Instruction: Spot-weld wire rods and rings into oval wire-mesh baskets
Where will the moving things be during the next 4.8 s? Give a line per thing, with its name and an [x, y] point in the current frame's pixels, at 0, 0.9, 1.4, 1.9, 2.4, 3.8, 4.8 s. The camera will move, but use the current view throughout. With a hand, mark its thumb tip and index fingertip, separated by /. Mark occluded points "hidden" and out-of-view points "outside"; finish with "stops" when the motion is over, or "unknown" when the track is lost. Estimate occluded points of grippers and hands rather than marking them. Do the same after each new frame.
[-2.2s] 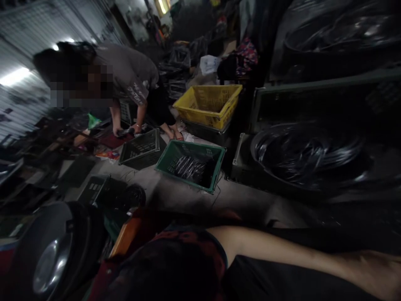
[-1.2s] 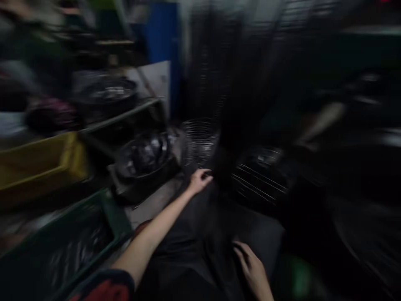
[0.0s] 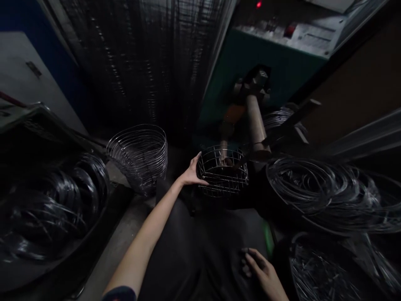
oval wire-mesh basket form: [222, 172] [219, 196] [223, 196] [228, 195] [226, 179] [223, 174] [219, 166]
welded oval wire rim frame: [222, 161] [220, 188] [226, 187] [230, 186] [228, 172] [225, 163] [218, 160]
left hand: [207, 183]/[198, 151] [213, 211]/[222, 185] [217, 209]/[226, 186] [218, 206]/[224, 185] [220, 192]/[226, 171] [222, 175]/[225, 154] [216, 142]/[217, 140]
right hand: [245, 252]/[241, 251] [243, 217]/[237, 219] [232, 211]/[225, 202] [233, 209]/[226, 200] [234, 194]/[228, 185] [239, 173]/[235, 171] [242, 141]/[238, 144]

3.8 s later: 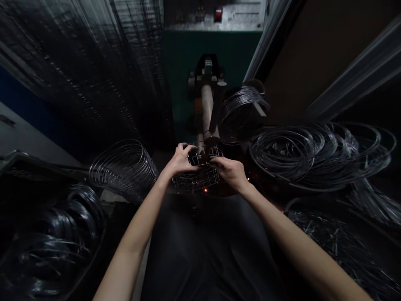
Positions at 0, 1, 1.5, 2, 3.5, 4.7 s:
oval wire-mesh basket form: [197, 169] [197, 163] [199, 175] [201, 191] [211, 221] [212, 229]
welded oval wire rim frame: [199, 158] [197, 157] [206, 202] [87, 150] [119, 165] [119, 165]
left hand: [199, 170]/[197, 150] [187, 141]/[188, 139] [192, 191]/[193, 190] [78, 149]/[74, 148] [183, 207]/[181, 198] [179, 212]/[179, 201]
right hand: [211, 164]/[209, 163] [213, 132]/[211, 136] unknown

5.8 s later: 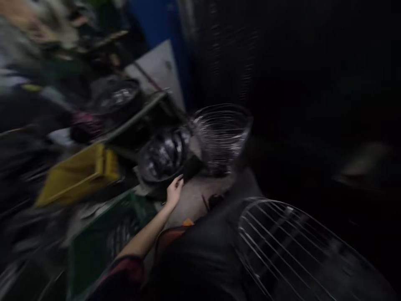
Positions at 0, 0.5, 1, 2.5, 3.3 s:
oval wire-mesh basket form: hidden hidden [293, 263] [285, 255] [290, 258]
oval wire ring: hidden hidden [293, 263] [284, 256] [289, 259]

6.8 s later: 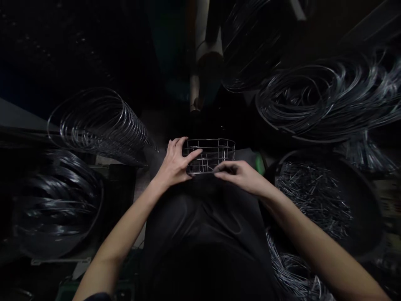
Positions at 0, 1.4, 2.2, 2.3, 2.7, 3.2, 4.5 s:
oval wire-mesh basket form: [207, 157] [199, 124] [197, 116] [195, 113] [194, 113] [196, 132] [196, 130]
oval wire ring: [207, 161] [199, 120] [197, 109] [195, 106] [194, 107] [196, 129] [196, 124]
oval wire ring: [207, 148] [198, 110] [197, 99] [195, 95] [195, 97] [195, 118] [196, 113]
short wire rods: [216, 170] [198, 117] [208, 104] [207, 101] hidden hidden hidden
left hand: [193, 172]/[200, 149] [188, 145]/[189, 111] [183, 128]/[185, 94] [183, 123]/[184, 88] [177, 132]/[152, 94] [181, 150]/[165, 112] [193, 146]/[188, 112]
right hand: [215, 173]/[212, 171] [203, 137]/[197, 132] [211, 114]/[206, 114] [206, 107]/[204, 107] [245, 124]/[233, 133] [233, 156]/[228, 146] [205, 138]/[195, 129]

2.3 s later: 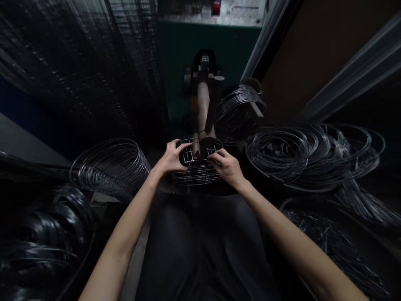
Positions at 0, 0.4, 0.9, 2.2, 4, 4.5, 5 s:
oval wire-mesh basket form: [199, 161] [198, 161] [199, 177] [200, 176] hidden hidden [198, 175]
oval wire ring: [199, 156] [198, 156] [199, 175] [200, 171] hidden hidden [198, 170]
oval wire ring: [199, 149] [199, 149] [199, 166] [200, 163] hidden hidden [199, 162]
short wire rods: hidden hidden hidden hidden hidden [294, 212] [312, 224]
left hand: [188, 168]/[191, 144] [183, 176]/[166, 146] [186, 192]/[176, 160] [197, 189]/[194, 161] unknown
right hand: [208, 158]/[206, 158] [239, 175]/[230, 180] [233, 202]/[227, 191] [208, 183]/[199, 175] [294, 215]/[292, 212] [294, 212]/[290, 209] [288, 219]/[282, 217]

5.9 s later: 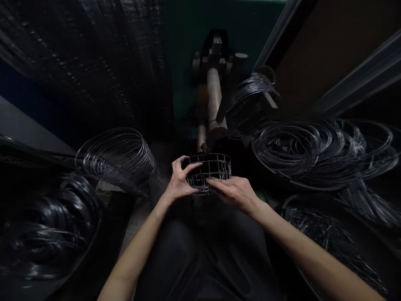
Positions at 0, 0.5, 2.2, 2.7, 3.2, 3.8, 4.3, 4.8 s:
oval wire-mesh basket form: [204, 174] [204, 168] [199, 155] [200, 175] [200, 174] [201, 170] [200, 169] [199, 165]
oval wire ring: [204, 171] [204, 164] [199, 150] [200, 172] [200, 171] [202, 166] [200, 164] [200, 159]
oval wire ring: [204, 162] [204, 155] [198, 142] [201, 164] [201, 163] [202, 158] [201, 155] [200, 150]
short wire rods: [209, 171] [207, 163] [231, 194] [209, 183] [213, 177] [208, 165] [208, 161] [209, 154]
left hand: [203, 188]/[201, 164] [203, 181]/[200, 157] [189, 165]/[169, 143] [195, 192]/[193, 164] [202, 190]/[203, 163] [202, 185]/[201, 159] [201, 181]/[200, 155] [201, 172]/[199, 146]
right hand: [213, 187]/[206, 181] [212, 178]/[205, 172] [234, 181]/[230, 193] [205, 187]/[203, 186] [214, 183]/[210, 179] [213, 181]/[205, 175] [211, 176]/[204, 168] [211, 164]/[207, 159]

